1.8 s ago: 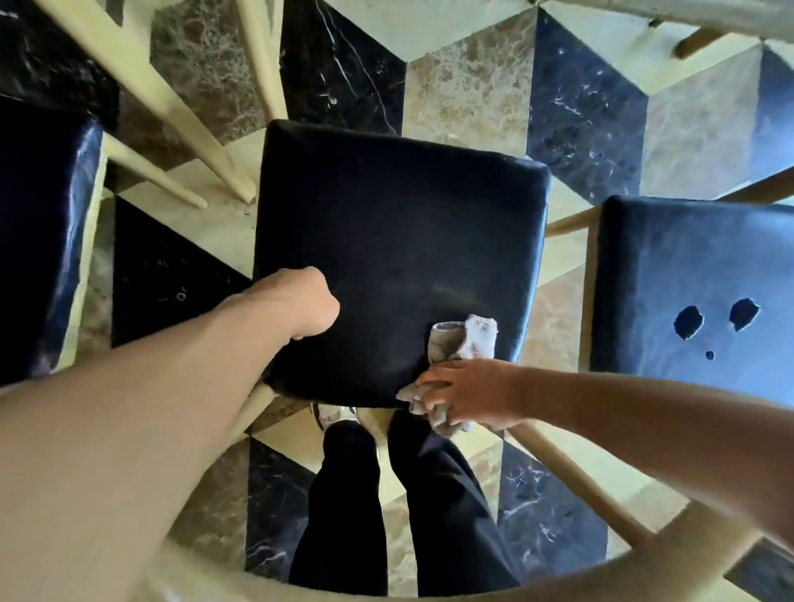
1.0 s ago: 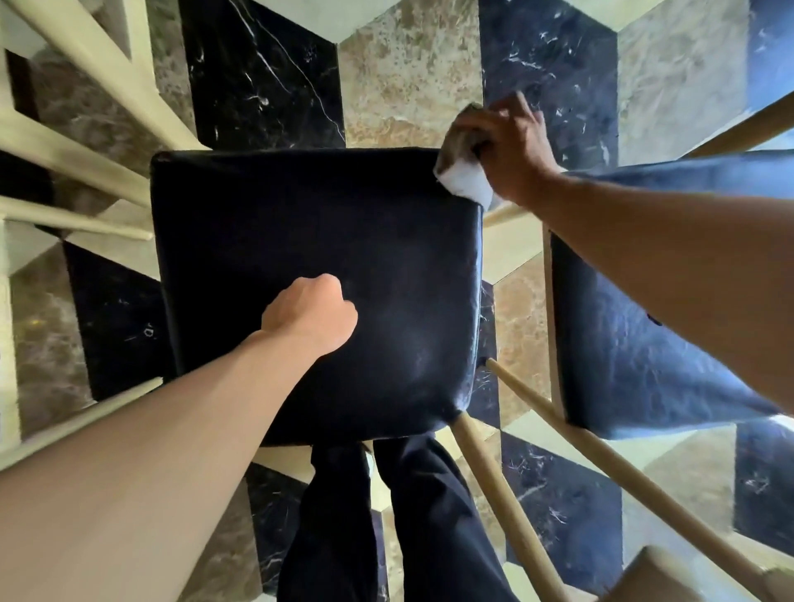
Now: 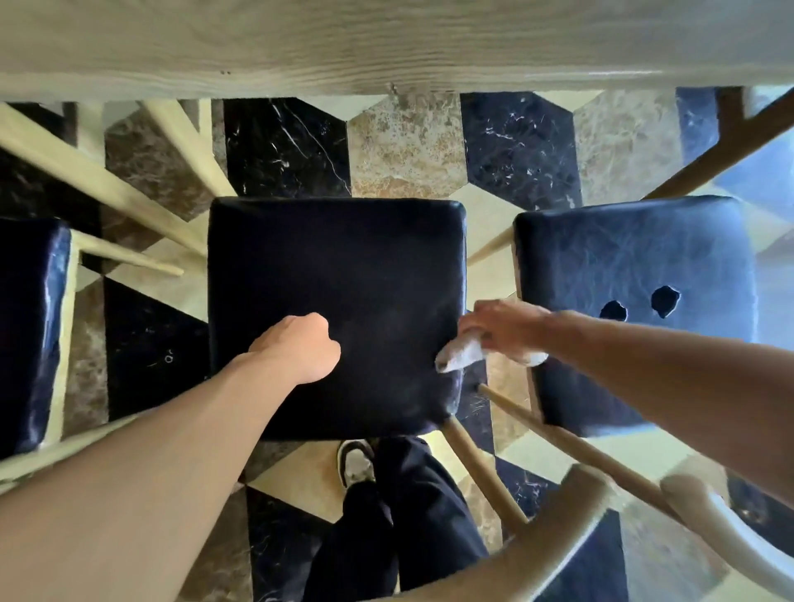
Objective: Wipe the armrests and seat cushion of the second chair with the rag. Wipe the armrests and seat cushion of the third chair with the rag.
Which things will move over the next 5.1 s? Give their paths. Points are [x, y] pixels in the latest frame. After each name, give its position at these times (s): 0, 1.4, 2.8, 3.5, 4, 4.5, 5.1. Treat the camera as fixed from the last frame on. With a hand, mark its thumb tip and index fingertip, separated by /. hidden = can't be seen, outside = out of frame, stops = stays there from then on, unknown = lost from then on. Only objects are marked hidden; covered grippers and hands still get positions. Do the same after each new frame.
grey cloth rag: [478, 348] [731, 542] outside outside outside outside outside
left hand: [313, 346]/[308, 345] [748, 506]/[679, 481] outside/[784, 526] outside outside outside outside
right hand: [480, 340]/[459, 336] [714, 557]/[756, 495] outside outside outside outside outside

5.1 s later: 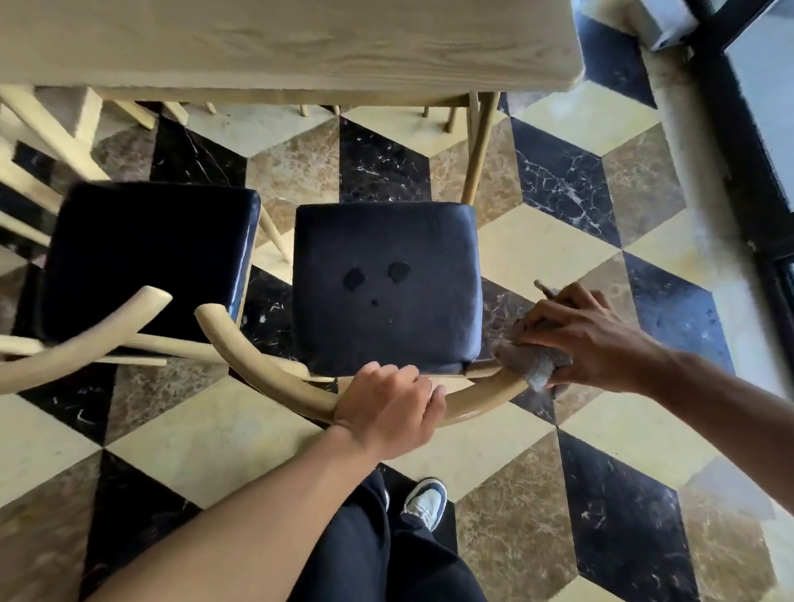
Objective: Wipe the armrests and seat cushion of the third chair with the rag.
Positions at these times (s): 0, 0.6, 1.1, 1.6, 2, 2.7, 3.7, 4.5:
grey cloth rag: [533, 356] [506, 269] [480, 209] [469, 267] [460, 215] [394, 227] [412, 194] [304, 221]
left hand: [436, 388]/[412, 403] [401, 331]/[394, 341] [418, 241]/[420, 249] [404, 236]/[407, 242] [389, 242]/[392, 248] [341, 238]/[344, 244] [321, 260]/[313, 230] [274, 279]/[279, 282]
right hand: [547, 389]/[514, 337] [495, 251]/[501, 252] [480, 190]/[481, 189] [465, 287]/[462, 268] [459, 215]/[460, 207] [388, 250]/[379, 241] [395, 197]/[403, 202] [278, 231]/[280, 237]

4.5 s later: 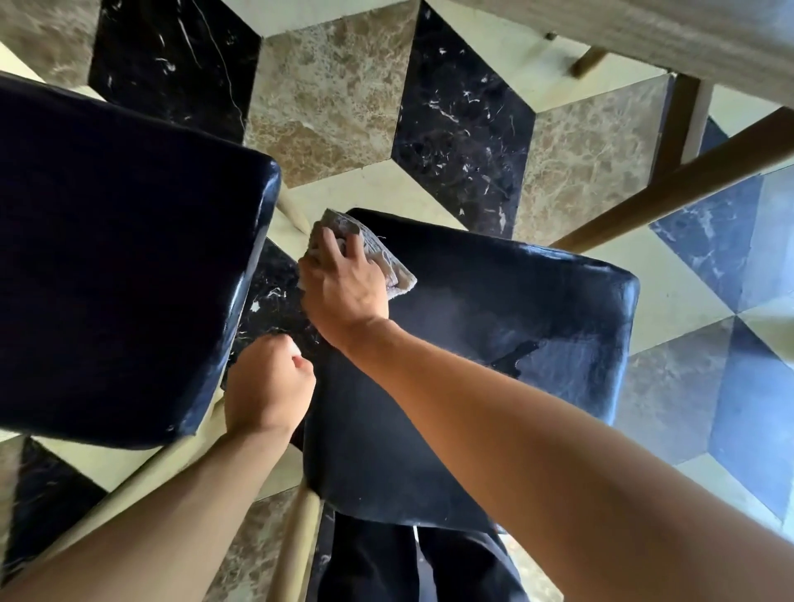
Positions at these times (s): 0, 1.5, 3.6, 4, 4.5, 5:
grey cloth rag: [357, 252] [586, 316] [331, 327] [342, 382] [510, 417] [584, 419]
left hand: [289, 363]/[296, 366] [477, 354]/[477, 337] unknown
right hand: [308, 269]/[308, 270] [578, 340]/[587, 319] [283, 357]/[267, 331] [296, 416]/[290, 392] [485, 458]/[485, 425] [577, 461]/[580, 425]

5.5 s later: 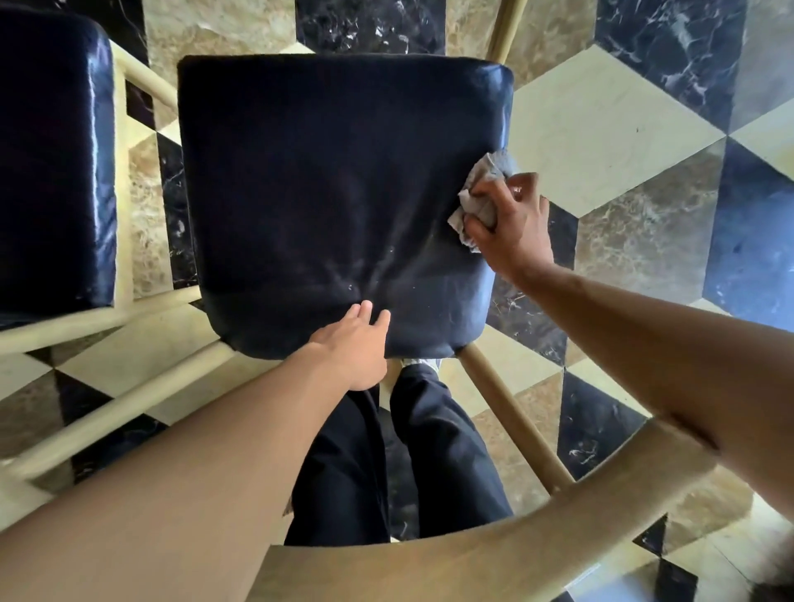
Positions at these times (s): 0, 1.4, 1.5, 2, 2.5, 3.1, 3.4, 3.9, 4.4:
grey cloth rag: [481, 201] [484, 239] [485, 238] [494, 308] [409, 387] [425, 348] [423, 376] [519, 328] [424, 322]
left hand: [369, 350]/[383, 304] [356, 347]/[388, 302] [354, 347]/[389, 302] [367, 342]/[371, 322] [330, 359]/[328, 348] [320, 354]/[313, 357] [330, 351]/[324, 356] [328, 352]/[321, 358] [313, 339]/[319, 293]
right hand: [469, 221]/[474, 202] [470, 240]/[484, 226] [474, 230]/[489, 218] [481, 323]/[500, 296] [430, 368]/[423, 376] [461, 328]/[450, 351] [435, 354]/[445, 358] [514, 324]/[539, 303] [455, 360]/[411, 363]

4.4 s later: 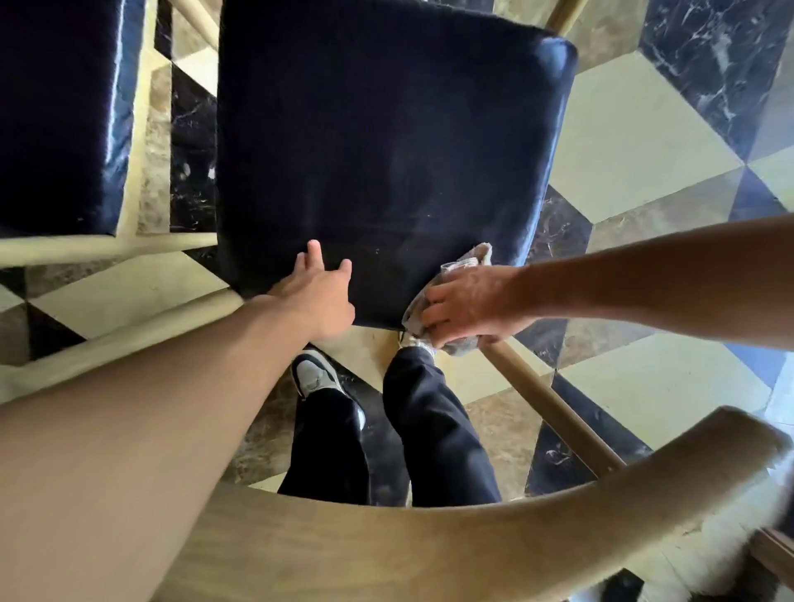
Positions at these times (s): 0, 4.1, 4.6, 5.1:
grey cloth rag: [449, 298] hidden hidden [274, 280]

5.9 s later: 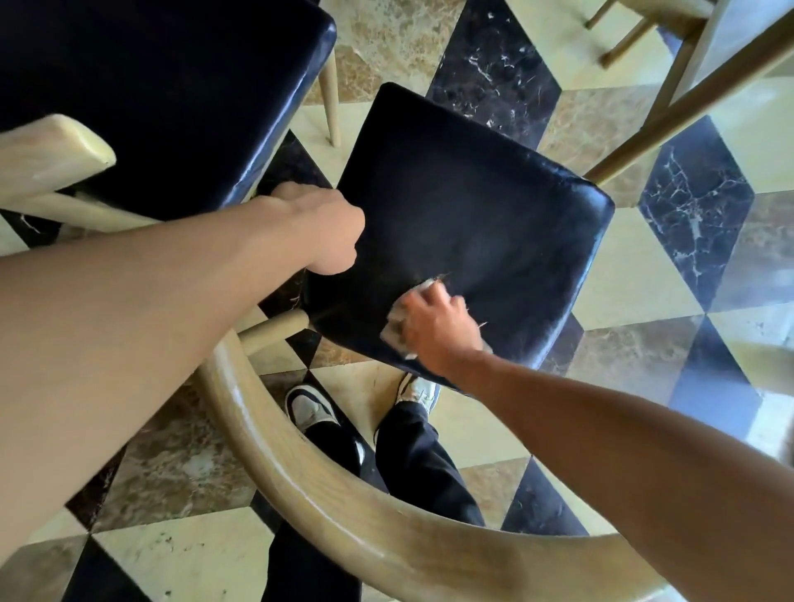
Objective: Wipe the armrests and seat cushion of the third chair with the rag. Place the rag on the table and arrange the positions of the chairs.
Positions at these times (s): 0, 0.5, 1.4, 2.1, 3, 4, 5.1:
grey cloth rag: [416, 323] [603, 333] outside [158, 242] hidden hidden outside
left hand: [344, 239]/[332, 240] [392, 308]/[370, 321] [327, 401]/[313, 403] outside/[119, 245] unknown
right hand: [407, 339]/[402, 309] [606, 328]/[586, 299] outside/[538, 577] [89, 275]/[146, 191] unknown

